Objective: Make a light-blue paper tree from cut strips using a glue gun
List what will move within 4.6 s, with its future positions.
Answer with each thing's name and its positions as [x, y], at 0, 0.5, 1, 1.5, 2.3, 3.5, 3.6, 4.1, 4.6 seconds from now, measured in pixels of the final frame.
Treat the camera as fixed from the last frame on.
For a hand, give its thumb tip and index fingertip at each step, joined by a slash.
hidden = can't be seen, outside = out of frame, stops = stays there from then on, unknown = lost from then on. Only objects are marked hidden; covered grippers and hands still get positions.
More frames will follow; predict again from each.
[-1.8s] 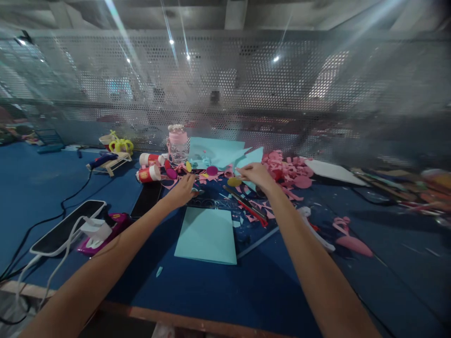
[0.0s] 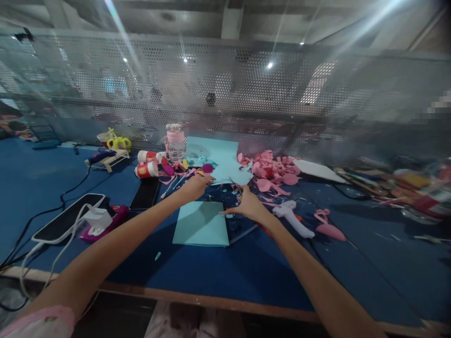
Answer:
red utility knife: [240, 192] hidden hidden hidden hidden [269, 209] [263, 209] [235, 207] [239, 210]
clear plastic ruler: hidden [180, 176] [201, 210] [208, 214] [219, 213] [210, 212] [210, 212] [208, 207] [207, 208]
left hand: [205, 184]/[215, 179] [185, 168]/[183, 158] [202, 212]/[216, 206] [213, 244]/[224, 223] [216, 265]/[232, 238] [216, 248]/[226, 226] [216, 248]/[226, 224] [212, 241]/[218, 212] [209, 230]/[220, 212]
right hand: [226, 210]/[237, 187] [221, 208]/[227, 201] unknown

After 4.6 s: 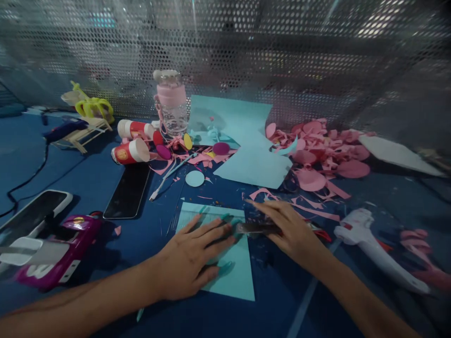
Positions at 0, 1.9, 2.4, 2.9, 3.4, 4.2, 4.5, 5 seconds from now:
red utility knife: [271, 229] hidden [292, 197] [289, 198] [276, 203] [265, 202] stops
left hand: [220, 272]/[240, 239] [235, 267]/[255, 242] [232, 261]/[254, 239] [233, 261]/[253, 237] [231, 256]/[252, 236] [234, 255]/[258, 244] [233, 248]/[255, 241] [230, 246]/[252, 240]

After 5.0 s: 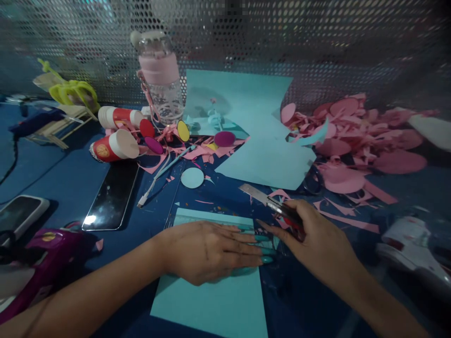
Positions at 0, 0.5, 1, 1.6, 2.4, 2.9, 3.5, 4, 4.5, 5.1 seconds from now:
left hand: [234, 274]/[263, 263] [234, 273]/[263, 264] [240, 299]/[266, 274] [242, 300]/[269, 283] [237, 308]/[262, 291] [239, 302]/[266, 266] [234, 286]/[260, 268] [232, 283]/[259, 264] stops
right hand: [269, 221]/[282, 210] [269, 221]/[281, 211] [263, 220]/[280, 210] [257, 219]/[283, 213] [261, 219]/[283, 213] [258, 221]/[283, 212] [258, 220]/[282, 212] [260, 220]/[282, 210] stops

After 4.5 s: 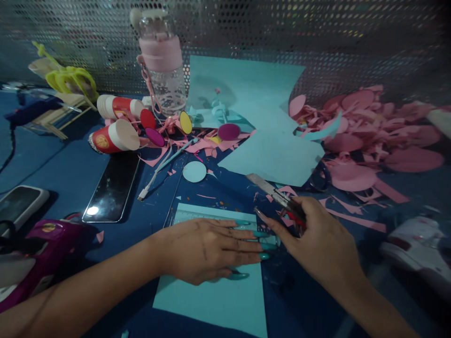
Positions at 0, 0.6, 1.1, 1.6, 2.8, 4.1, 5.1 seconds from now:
red utility knife: [285, 201] [284, 201] [285, 201] [285, 201] [285, 201] [285, 202] [298, 222]
right hand: [267, 216]/[288, 206] [267, 216]/[288, 206] [267, 216]/[288, 209] [267, 218]/[290, 208] [267, 217]/[288, 208] [265, 217]/[288, 207] [294, 229]/[281, 200]

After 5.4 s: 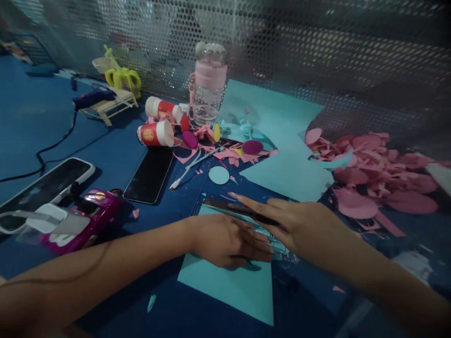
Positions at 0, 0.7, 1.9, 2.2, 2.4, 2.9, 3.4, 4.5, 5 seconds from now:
red utility knife: [252, 215] [239, 208] [242, 211] [255, 211] [254, 213] [265, 217] [274, 221] [311, 231] [330, 239]
right hand: [268, 218]/[239, 198] [273, 217]/[232, 199] [274, 217]/[232, 202] [272, 218]/[232, 203] [275, 218]/[234, 202] [280, 221]/[239, 205] [305, 224]/[251, 209] [337, 232]/[282, 215] unknown

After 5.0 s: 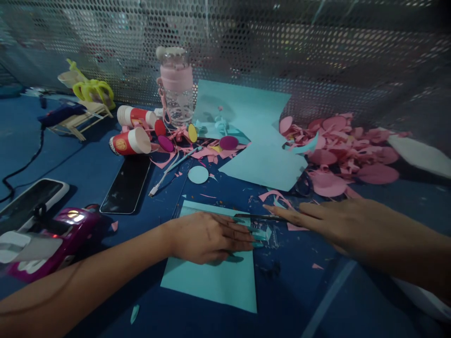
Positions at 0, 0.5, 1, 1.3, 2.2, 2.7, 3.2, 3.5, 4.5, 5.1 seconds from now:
red utility knife: [281, 220] [300, 224] [317, 218] [292, 230] hidden hidden hidden hidden hidden hidden
light-blue paper strip: hidden hidden hidden [215, 217] [239, 208] [261, 214] [269, 212] [282, 219] [295, 222] [265, 225]
light-blue pencil: [181, 160] [181, 160] [181, 160] [181, 160] [181, 160] [181, 160] [181, 160] [181, 160] [187, 168] [277, 195]
left hand: [230, 260]/[255, 249] [233, 262]/[257, 250] [231, 269]/[260, 263] [237, 287]/[268, 284] [232, 209]/[230, 206] [259, 221]/[244, 210] [247, 226]/[255, 203] [237, 233]/[249, 222] [237, 234]/[242, 221] [234, 224]/[243, 209]

